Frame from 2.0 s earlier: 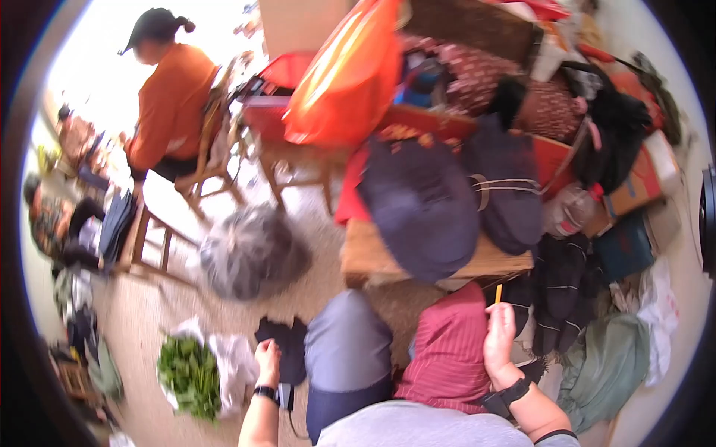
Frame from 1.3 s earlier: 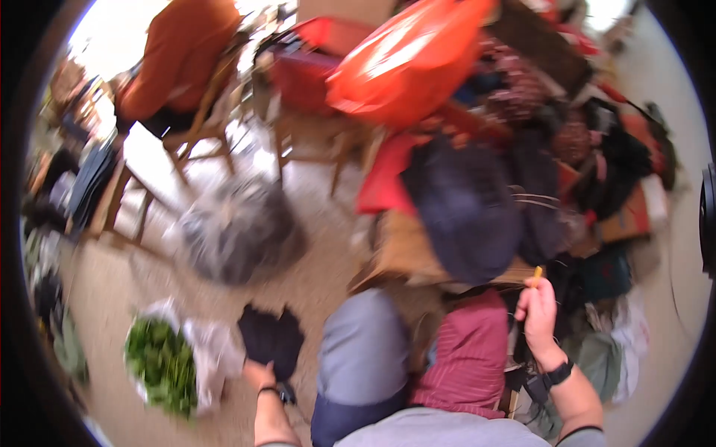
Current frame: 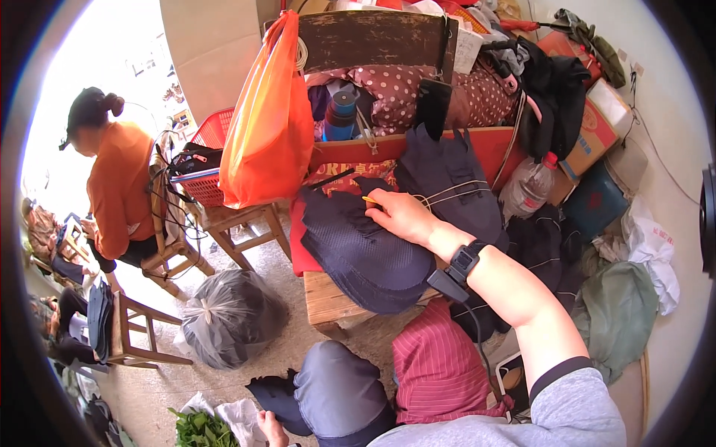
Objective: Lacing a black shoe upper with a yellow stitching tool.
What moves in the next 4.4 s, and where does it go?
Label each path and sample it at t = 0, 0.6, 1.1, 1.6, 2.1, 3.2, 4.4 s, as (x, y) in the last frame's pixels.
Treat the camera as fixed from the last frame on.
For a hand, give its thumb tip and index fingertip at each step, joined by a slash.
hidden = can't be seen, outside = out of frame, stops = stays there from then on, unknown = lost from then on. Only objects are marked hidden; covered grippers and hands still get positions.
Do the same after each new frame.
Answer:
yellow lacing needle: (370, 200) (374, 203) (403, 286) (472, 352) (477, 359) hidden (461, 430)
black knit shoe upper: (280, 402) (281, 405) (271, 365) (414, 377) (437, 368) hidden (441, 373)
left hand: (268, 412)/(268, 410) (271, 412)/(268, 411) (256, 403)/(247, 378) (412, 404)/(420, 385) (398, 407)/(393, 415) unknown
right hand: (369, 213)/(372, 206) (370, 210)/(369, 200) (403, 300)/(394, 301) (484, 352)/(460, 369) (471, 364)/(474, 372) (490, 379)/(492, 380) (469, 432)/(469, 427)

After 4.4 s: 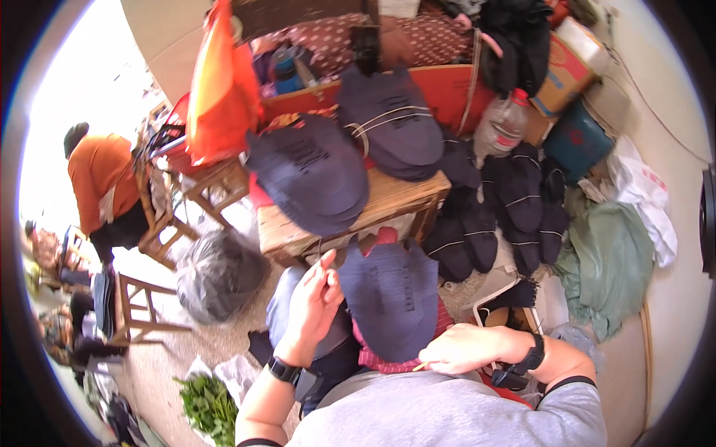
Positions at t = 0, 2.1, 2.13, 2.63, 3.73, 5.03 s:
yellow lacing needle: (421, 365) (373, 293) (370, 294) (388, 335) (367, 281) (403, 288)
black shoelace: (347, 285) hidden hidden (359, 327) (351, 306) (374, 282)
left hand: (325, 271)/(335, 255) (368, 297)/(370, 289) (370, 298)/(372, 291) (332, 294)/(339, 296) (353, 287)/(357, 280) (372, 291)/(366, 271)
right hand: (429, 368)/(431, 363) (376, 301)/(373, 304) (377, 303)/(374, 303) (402, 335)/(400, 333) (392, 293)/(391, 267) (413, 298)/(426, 295)

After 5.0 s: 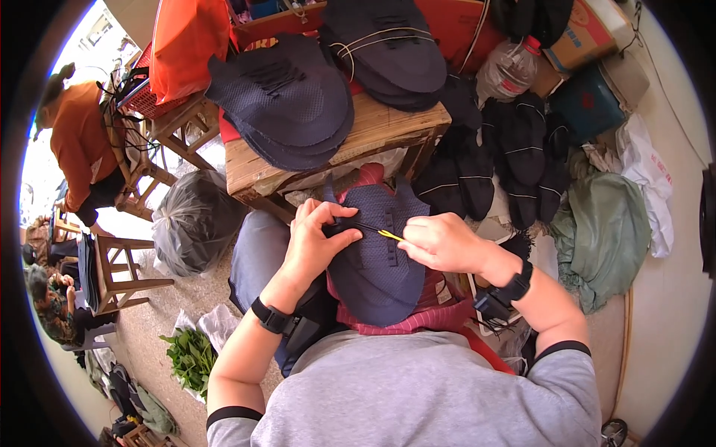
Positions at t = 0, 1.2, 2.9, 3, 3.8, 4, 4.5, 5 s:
yellow lacing needle: (393, 236) (393, 221) (538, 210) (542, 210) (571, 199) (571, 205) (491, 162) (377, 233)
black shoelace: (360, 227) (390, 227) (454, 226) (454, 225) (447, 218) (447, 218) (403, 222) (369, 225)
left hand: (357, 238)/(351, 214) (381, 230)/(381, 222) (370, 247)/(358, 199) (369, 247)/(358, 198) (369, 238)/(349, 222) (362, 231)/(352, 223) (363, 228)/(354, 220) (371, 248)/(357, 227)
right hand: (403, 249)/(418, 247) (399, 223)/(400, 218) (536, 209)/(532, 212) (540, 210)/(536, 213) (569, 198)/(565, 201) (571, 204)/(569, 209) (499, 175)/(496, 172) (383, 235)/(387, 227)

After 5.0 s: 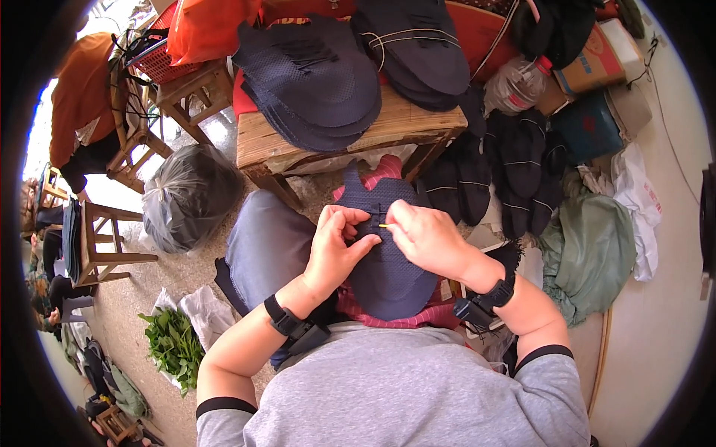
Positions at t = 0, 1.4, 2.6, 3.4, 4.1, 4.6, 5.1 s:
yellow lacing needle: (385, 226) (377, 250) (386, 244) (389, 238) (388, 241) (424, 240) (493, 214)
black shoelace: (377, 217) (390, 227) (382, 216) (381, 216) (380, 218) (388, 230) (433, 234)
left hand: (375, 240)/(364, 218) (377, 259)/(375, 253) (364, 246)/(363, 243) (370, 242)/(369, 237) (377, 245)/(374, 240) (384, 261)/(382, 238) (368, 263)/(362, 226)
right hand: (391, 228)/(396, 220) (386, 236)/(393, 220) (400, 258)/(421, 237) (399, 261)/(410, 236) (403, 257)/(406, 237) (445, 241)/(446, 237) (511, 198)/(502, 197)

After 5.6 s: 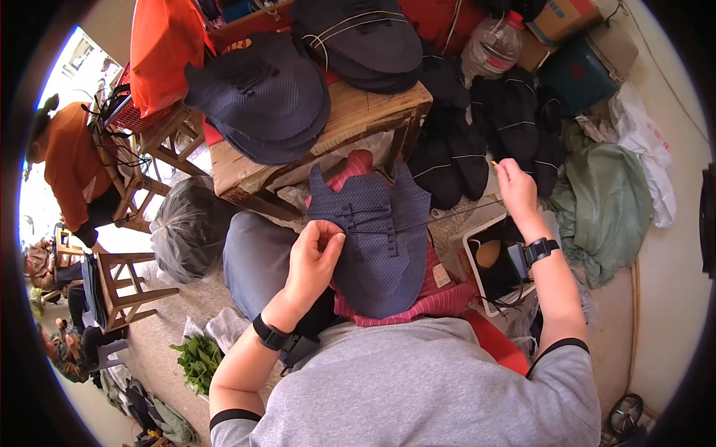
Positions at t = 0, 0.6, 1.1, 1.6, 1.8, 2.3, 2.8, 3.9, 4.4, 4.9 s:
yellow lacing needle: (494, 164) (381, 241) (369, 249) (360, 250) (367, 248) (322, 285) (282, 250) (420, 207) (405, 244) (386, 248)
black shoelace: (412, 226) (371, 219) (367, 215) (372, 214) (369, 216) (351, 260) (348, 252) (374, 226) stops
left hand: (346, 240)/(338, 234) (362, 264)/(345, 234) (366, 261)/(349, 232) (364, 262)/(350, 241) (353, 266)/(344, 261) (313, 299)/(308, 299) (274, 239)/(289, 248) (365, 280)/(377, 261) (367, 276)/(388, 254) (367, 277)/(392, 262)
right hand: (499, 166)/(502, 168) (396, 239)/(397, 235) (375, 249)/(375, 241) (378, 251)/(386, 241) (370, 257)/(379, 240) (373, 267)/(381, 243) (379, 271)/(383, 246) (430, 216)/(422, 228) (414, 243)/(420, 242) (401, 244)/(408, 234)

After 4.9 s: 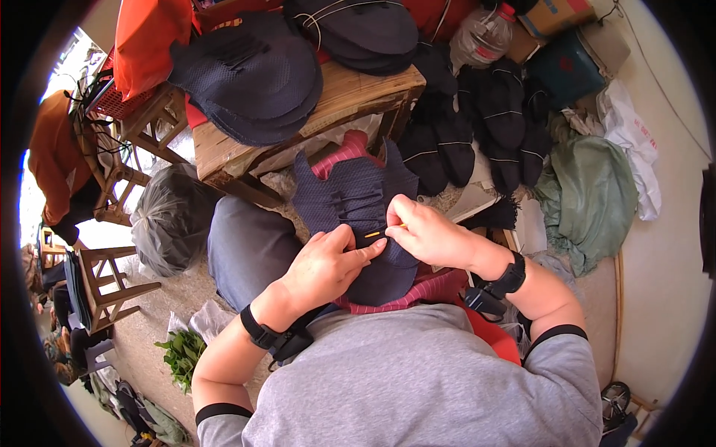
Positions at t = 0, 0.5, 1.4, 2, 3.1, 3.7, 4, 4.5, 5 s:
yellow lacing needle: (376, 234) (364, 237) (336, 221) (335, 195) (337, 225) (362, 217) (371, 215) (374, 212) (383, 204)
black shoelace: (361, 211) (363, 213) (367, 219) (365, 206) (372, 217) (368, 218) (369, 219) (357, 228) (366, 222)
left hand: (357, 264)/(384, 247) (360, 243)/(350, 240) (310, 229)/(326, 245) (329, 225)/(326, 217) (316, 235)/(320, 228) (342, 227)/(341, 222) (348, 223)/(345, 226) (347, 226)/(344, 226) (351, 229)/(341, 227)
right hand: (391, 228)/(398, 219) (385, 221)/(389, 220) (389, 254)/(389, 222) (401, 238)/(395, 227) (390, 220)/(396, 203) (378, 223)/(377, 210) (384, 213)/(385, 207) (374, 214)/(372, 216) (393, 197)/(382, 198)

